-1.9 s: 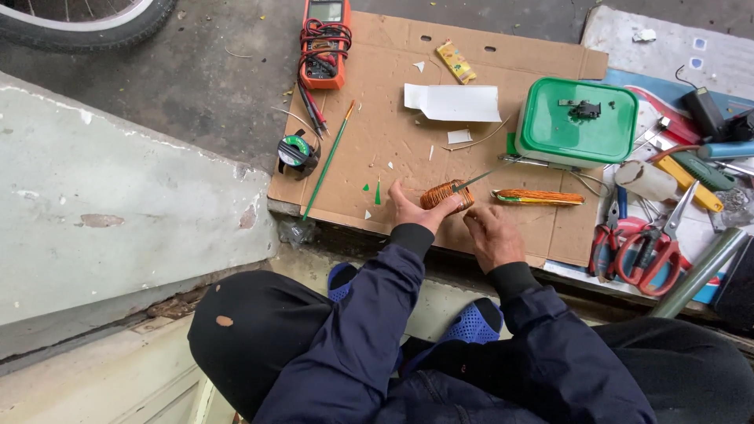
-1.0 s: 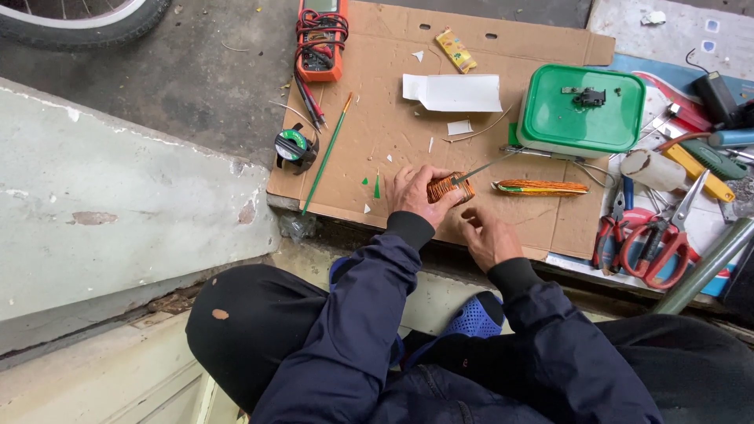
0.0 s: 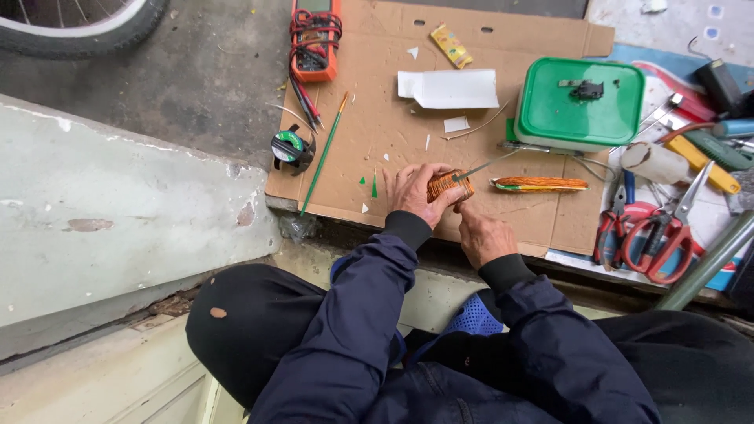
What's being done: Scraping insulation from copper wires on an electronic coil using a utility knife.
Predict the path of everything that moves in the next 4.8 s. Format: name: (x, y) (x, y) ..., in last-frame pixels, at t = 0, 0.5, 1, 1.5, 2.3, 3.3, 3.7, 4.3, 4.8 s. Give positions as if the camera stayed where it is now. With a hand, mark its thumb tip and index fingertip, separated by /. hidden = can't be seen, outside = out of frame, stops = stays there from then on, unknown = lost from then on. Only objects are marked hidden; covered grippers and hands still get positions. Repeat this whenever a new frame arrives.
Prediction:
left hand: (469, 190)/(451, 168) (445, 216)/(446, 180) (452, 211)/(443, 176) (451, 211)/(441, 173) (451, 208)/(448, 172) (451, 208)/(450, 171) (452, 201)/(452, 169) stops
right hand: (464, 221)/(465, 220) (462, 222)/(461, 223) (458, 225)/(454, 214) (458, 227)/(457, 216) (456, 196)/(457, 192) (471, 221)/(470, 213) (465, 237)/(464, 228) (457, 195)/(461, 193) (452, 174)/(460, 174)

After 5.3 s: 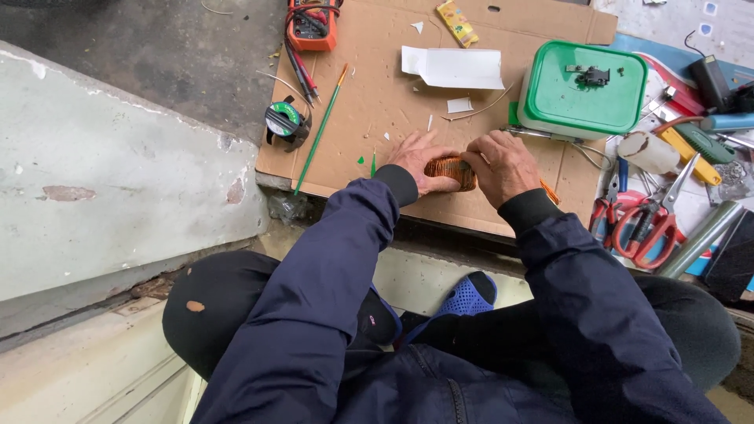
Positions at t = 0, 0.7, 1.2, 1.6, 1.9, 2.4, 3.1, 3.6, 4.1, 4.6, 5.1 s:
copper-wound toroidal coil: (450, 173) (451, 174) (448, 174) (454, 175) (454, 179) (460, 183) (454, 223) (479, 285) (449, 301) (425, 302) (435, 298)
yellow shuttle wound with copper wire: (548, 190) (548, 190) (548, 190) (548, 190) (548, 190) (532, 166) (692, 130) outside (738, 250) (580, 332) (535, 347)
left hand: (458, 184)/(458, 151) (462, 180)/(433, 129) (462, 161)/(426, 154) (474, 173)/(446, 161) (481, 180)/(445, 169) (482, 187)/(443, 169) (459, 222)/(444, 204) (475, 286)/(478, 248) (429, 301)/(443, 244) (402, 304)/(428, 255) (419, 302)/(441, 250)
right hand: (464, 156)/(471, 155) (470, 155)/(475, 157) (471, 156)/(474, 158) (475, 158)/(477, 162) (523, 140)/(527, 132) (518, 189)/(531, 162) (656, 142)/(675, 129) (717, 141)/(749, 107) (677, 217)/(709, 183) (604, 278)/(567, 229) (553, 287)/(512, 263)

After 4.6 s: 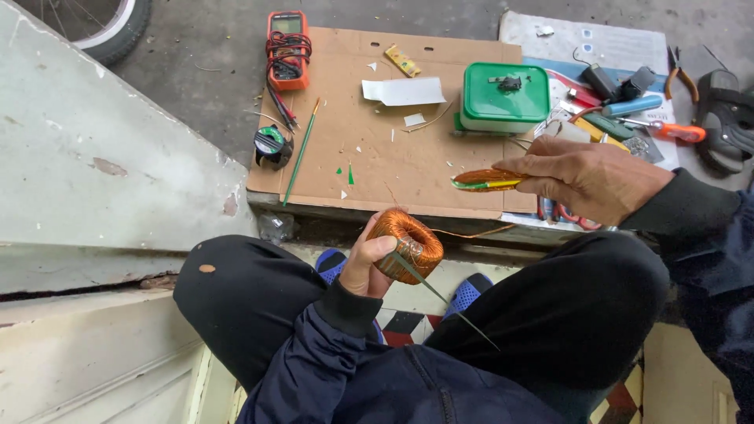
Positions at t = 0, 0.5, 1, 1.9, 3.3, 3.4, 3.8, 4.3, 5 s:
copper-wound toroidal coil: (406, 246) (414, 242) (432, 196) (414, 175) (415, 173) (413, 171) (411, 168) (410, 166) (412, 160)
yellow shuttle wound with copper wire: (497, 180) (469, 205) (441, 194) (415, 184) (477, 169) stops
left hand: (388, 246)/(404, 211) (401, 242)/(413, 207) (450, 193)/(427, 165) (421, 154)/(401, 164) (413, 157)/(393, 165) (413, 156)/(392, 163) (414, 154)/(394, 158) (424, 153)/(397, 157) (415, 152)/(412, 148)
right hand: (531, 190)/(500, 164) (499, 206)/(467, 197) (446, 185)/(440, 178) (422, 201)/(441, 200) (432, 203)/(430, 192) (435, 209)/(427, 198) (445, 220)/(433, 210) (454, 220)/(446, 210) (447, 217)/(436, 206)

